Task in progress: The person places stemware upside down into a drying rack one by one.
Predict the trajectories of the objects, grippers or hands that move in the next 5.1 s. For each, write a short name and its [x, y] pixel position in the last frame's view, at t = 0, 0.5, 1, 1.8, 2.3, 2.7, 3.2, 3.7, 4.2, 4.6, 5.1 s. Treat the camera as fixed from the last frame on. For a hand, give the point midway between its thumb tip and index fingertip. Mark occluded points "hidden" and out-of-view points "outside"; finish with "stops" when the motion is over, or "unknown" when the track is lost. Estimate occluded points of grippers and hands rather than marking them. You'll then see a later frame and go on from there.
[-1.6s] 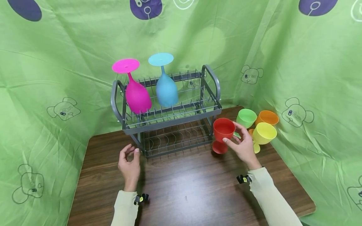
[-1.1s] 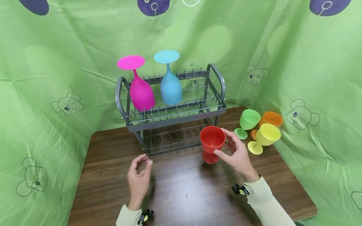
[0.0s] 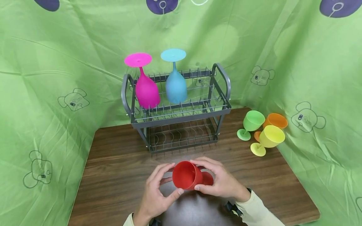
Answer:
red plastic goblet: [191, 177] [191, 184] [191, 185] [189, 173] [191, 168] [195, 169] [197, 171] [200, 162] [207, 149] [216, 130] [219, 100]
left hand: [178, 178] [186, 185] [184, 186] [177, 179] [176, 176] [179, 179] [180, 178] [169, 173] [156, 165] [146, 159] [144, 155]
right hand: [191, 177] [186, 184] [186, 186] [199, 176] [203, 172] [202, 171] [202, 171] [207, 164] [214, 152] [221, 133] [224, 98]

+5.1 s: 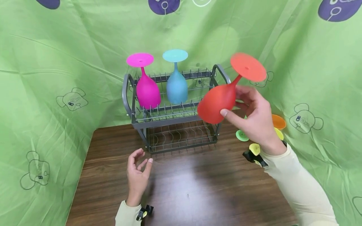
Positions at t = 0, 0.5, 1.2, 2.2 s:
red plastic goblet: [222, 100] [214, 72] [206, 77] [206, 80]
left hand: [145, 156] [140, 143] [140, 136] [140, 137]
right hand: [227, 99] [218, 69] [209, 74] [209, 77]

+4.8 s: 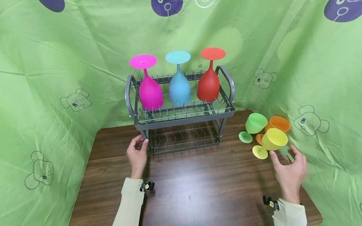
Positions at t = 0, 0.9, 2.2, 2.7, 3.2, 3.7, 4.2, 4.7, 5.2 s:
yellow plastic goblet: [271, 141] [271, 141] [264, 143] [243, 146] [212, 160] [196, 179] [193, 183] [192, 177] [190, 167]
left hand: [143, 138] [143, 139] [143, 142] [152, 154] [179, 171] [188, 182] [189, 187] [184, 182] [177, 175]
right hand: [283, 150] [277, 141] [269, 143] [248, 147] [214, 162] [195, 181] [191, 186] [193, 181] [201, 172]

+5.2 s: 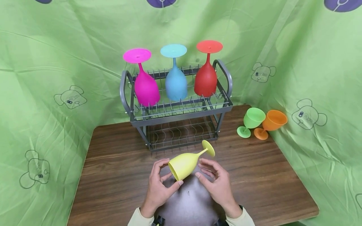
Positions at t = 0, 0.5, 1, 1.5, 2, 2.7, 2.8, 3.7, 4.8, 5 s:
yellow plastic goblet: [187, 163] [190, 160] [192, 163] [189, 159] [184, 155] [174, 143] [172, 142] [163, 133] [161, 135] [161, 135]
left hand: [175, 172] [176, 170] [178, 172] [173, 169] [161, 165] [143, 148] [142, 146] [141, 137] stops
right hand: [199, 168] [199, 163] [197, 163] [194, 159] [188, 155] [174, 143] [173, 142] [163, 133] [161, 135] [165, 134]

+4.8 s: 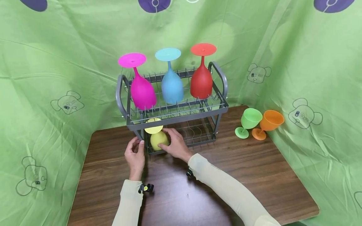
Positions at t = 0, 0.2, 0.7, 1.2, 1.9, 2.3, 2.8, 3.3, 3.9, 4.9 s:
green plastic goblet: [249, 121] [249, 121] [249, 121] [249, 121] [249, 121] [251, 119] [250, 120] [251, 120] [246, 121] [216, 142]
left hand: [138, 140] [139, 140] [138, 140] [139, 140] [139, 140] [139, 140] [139, 140] [139, 140] [138, 143] [151, 164]
right hand: [158, 138] [163, 137] [183, 137] [220, 129] [250, 123] [254, 121] [252, 120] [254, 120] [249, 122] [221, 144]

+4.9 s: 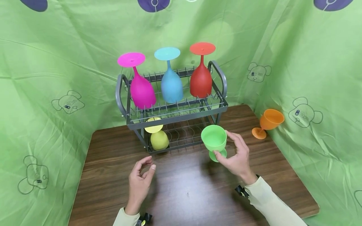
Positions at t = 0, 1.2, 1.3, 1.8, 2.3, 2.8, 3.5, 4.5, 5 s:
green plastic goblet: [215, 141] [193, 177] [193, 178] [190, 176] [187, 170] [184, 160] [184, 160] [183, 160] [184, 152]
left hand: [151, 163] [184, 179] [185, 180] [182, 178] [177, 174] [169, 168] [166, 169] [164, 168] [152, 160]
right hand: [221, 143] [191, 179] [190, 181] [186, 179] [188, 174] [195, 164] [193, 161] [188, 161] [188, 154]

